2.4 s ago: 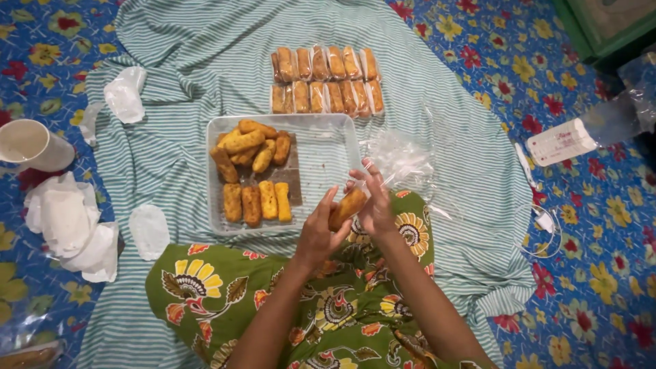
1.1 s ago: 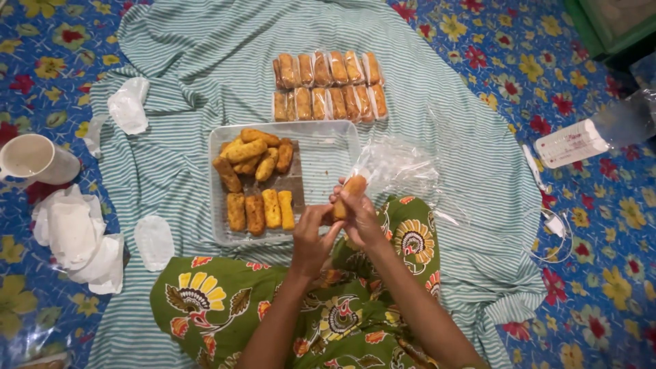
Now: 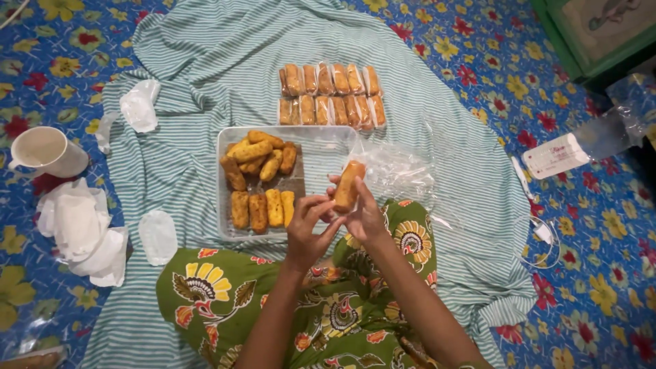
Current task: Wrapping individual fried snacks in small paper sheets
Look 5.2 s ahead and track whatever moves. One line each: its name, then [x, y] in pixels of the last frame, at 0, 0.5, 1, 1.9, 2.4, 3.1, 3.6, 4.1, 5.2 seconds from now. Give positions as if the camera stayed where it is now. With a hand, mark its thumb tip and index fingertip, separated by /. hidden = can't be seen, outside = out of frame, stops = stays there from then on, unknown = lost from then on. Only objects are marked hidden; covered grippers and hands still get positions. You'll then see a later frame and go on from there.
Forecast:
fried snack in paper and clear wrapper: [348, 187] [348, 187] [339, 182] [348, 194] [344, 190] [345, 186] [344, 186] [351, 203] [341, 218]
left hand: [343, 215]/[334, 203] [338, 215]/[332, 203] [332, 213]/[324, 193] [337, 220]/[334, 208] [335, 216]/[325, 203] [331, 207]/[318, 200] [329, 207]/[323, 200] [331, 207]/[324, 204] [326, 209]/[328, 210]
right hand: [360, 177]/[335, 176] [338, 197]/[337, 180] [330, 201]/[326, 179] [365, 169]/[352, 145] [334, 188]/[342, 158] [320, 205]/[331, 174] [321, 205]/[330, 177] [349, 234]/[347, 218] [358, 218]/[356, 212]

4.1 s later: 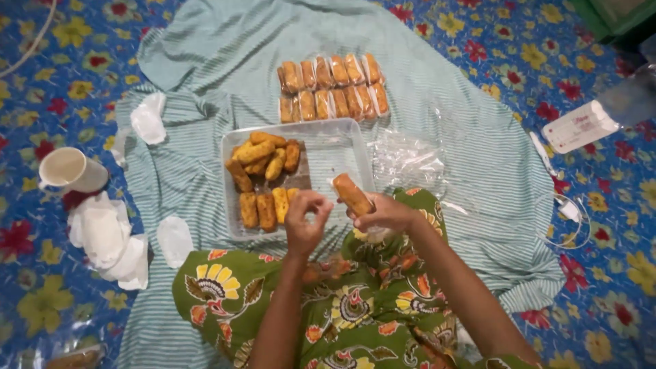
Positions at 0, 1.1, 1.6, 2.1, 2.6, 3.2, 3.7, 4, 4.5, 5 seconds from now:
fried snack in paper and clear wrapper: [354, 197] [347, 211] [348, 214] [349, 218] [356, 214] [344, 221] [335, 216] [331, 215] [343, 220] [347, 227]
left hand: [332, 202]/[324, 200] [332, 204]/[334, 204] [333, 201]/[332, 211] [334, 208]/[326, 217] [322, 220]/[325, 199] [352, 236]/[348, 212] [343, 226]/[334, 207] [339, 223]/[331, 207] [350, 236]/[344, 217] [347, 230]/[340, 214]
right hand: [353, 228]/[351, 212] [363, 211]/[363, 204] [365, 207]/[374, 211] [363, 210]/[376, 214] [372, 205]/[382, 210] [364, 209]/[365, 214] [379, 206]/[375, 209] [386, 200]/[373, 202] [346, 249]/[341, 186] [353, 254]/[337, 214]

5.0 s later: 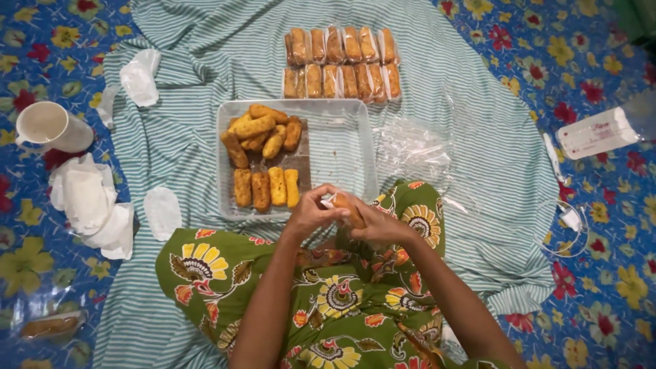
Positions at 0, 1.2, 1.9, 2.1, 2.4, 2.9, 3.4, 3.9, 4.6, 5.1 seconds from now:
fried snack in paper and clear wrapper: [347, 210] [354, 215] [354, 222] [353, 225] [354, 211] [356, 207] [356, 206] [378, 172] [376, 176] [383, 180]
left hand: [347, 214]/[341, 196] [334, 195]/[337, 181] [336, 201]/[339, 191] [338, 205]/[341, 199] [332, 189]/[337, 187] [337, 189]/[335, 188] [339, 189]/[337, 187] [334, 177]/[331, 187] [336, 188]/[334, 187] [338, 190]/[329, 181]
right hand: [351, 239]/[338, 196] [362, 243]/[349, 212] [359, 252]/[342, 220] [359, 255]/[341, 223] [356, 241]/[347, 205] [353, 238]/[346, 205] [352, 238]/[344, 201] [397, 164]/[370, 165] [401, 169]/[372, 168] [405, 176]/[377, 167]

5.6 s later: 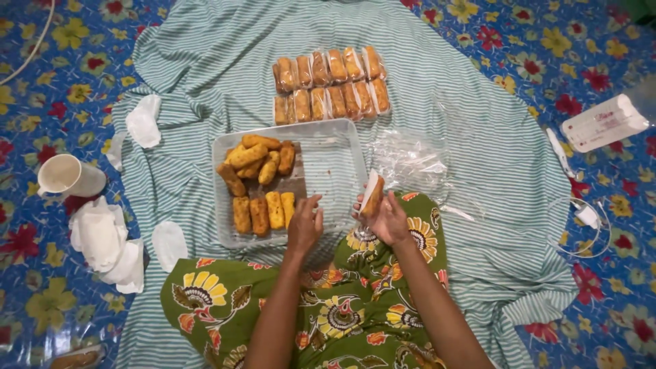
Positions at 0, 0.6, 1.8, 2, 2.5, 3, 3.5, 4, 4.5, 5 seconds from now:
fried snack in paper and clear wrapper: [372, 195] [373, 195] [373, 193] [373, 192] [372, 189] [368, 161] [364, 161] [349, 170] stops
left hand: [319, 211]/[320, 197] [322, 212]/[324, 209] [310, 185]/[316, 167] [298, 191]/[289, 197] [311, 189]/[302, 198] [310, 182]/[318, 173] [317, 193]/[317, 175] [321, 192]/[319, 181] [319, 187]/[317, 184] [318, 183]/[313, 188]
right hand: [393, 190]/[366, 183] [395, 190]/[368, 183] [395, 189]/[368, 181] [395, 188]/[367, 180] [395, 186]/[367, 179] [367, 188]/[376, 157] [352, 191]/[369, 156] [343, 198]/[358, 169] [344, 191]/[354, 169] [336, 193]/[356, 169]

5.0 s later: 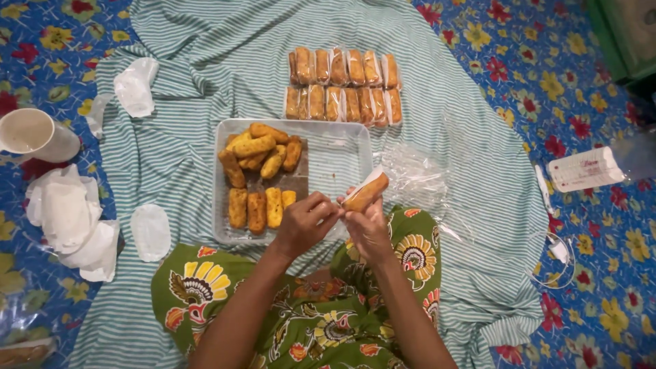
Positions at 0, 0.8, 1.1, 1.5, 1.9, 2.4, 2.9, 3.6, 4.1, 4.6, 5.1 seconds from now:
fried snack in paper and clear wrapper: [366, 192] [374, 189] [381, 191] [392, 194] [379, 196] [380, 194] [372, 193] [374, 197] [378, 201] [377, 200] [389, 196]
left hand: [339, 207]/[334, 212] [338, 210]/[344, 215] [343, 220]/[347, 224] [339, 214]/[335, 218] [344, 218]/[342, 219] [340, 213]/[340, 209] [342, 216]/[340, 213] [343, 217]/[349, 215] [351, 224]/[350, 226] [348, 220]/[345, 223] [340, 216]/[333, 217]
right hand: [346, 216]/[369, 193] [353, 205]/[374, 191] [358, 204]/[382, 192] [363, 209]/[390, 191] [353, 213]/[382, 192] [356, 212]/[381, 191] [348, 213]/[372, 189] [383, 198]/[369, 189] [392, 203]/[367, 192] [351, 219]/[376, 198] [365, 209]/[386, 190]

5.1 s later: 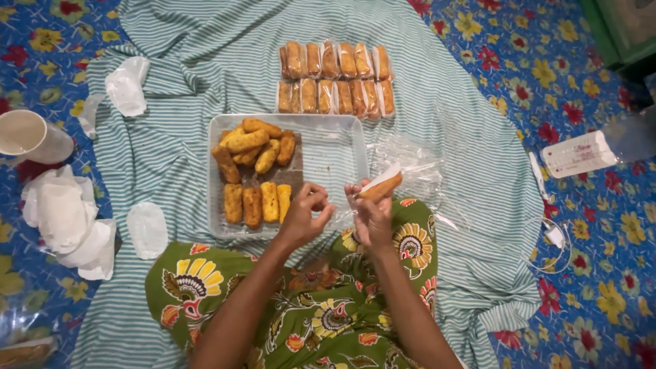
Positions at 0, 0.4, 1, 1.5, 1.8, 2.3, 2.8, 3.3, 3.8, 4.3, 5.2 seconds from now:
fried snack in paper and clear wrapper: [380, 187] [374, 185] [382, 184] [378, 187] [375, 185] [370, 188] [367, 187] [369, 185] [370, 189] [369, 191] [378, 190]
left hand: [333, 208]/[327, 209] [339, 212]/[338, 212] [333, 205]/[335, 200] [341, 213]/[347, 206] [352, 223]/[348, 206] [344, 206]/[344, 208] [344, 207]/[337, 205] [352, 213]/[347, 201] [346, 208]/[344, 208] [342, 207]/[339, 208] [333, 196]/[329, 188]
right hand: [357, 200]/[377, 181] [351, 203]/[374, 183] [358, 199]/[383, 181] [354, 205]/[379, 182] [351, 203]/[374, 180] [366, 199]/[375, 179] [346, 202]/[366, 185] [387, 185]/[362, 177] [370, 195]/[371, 181] [346, 212]/[370, 189] [353, 208]/[381, 187]

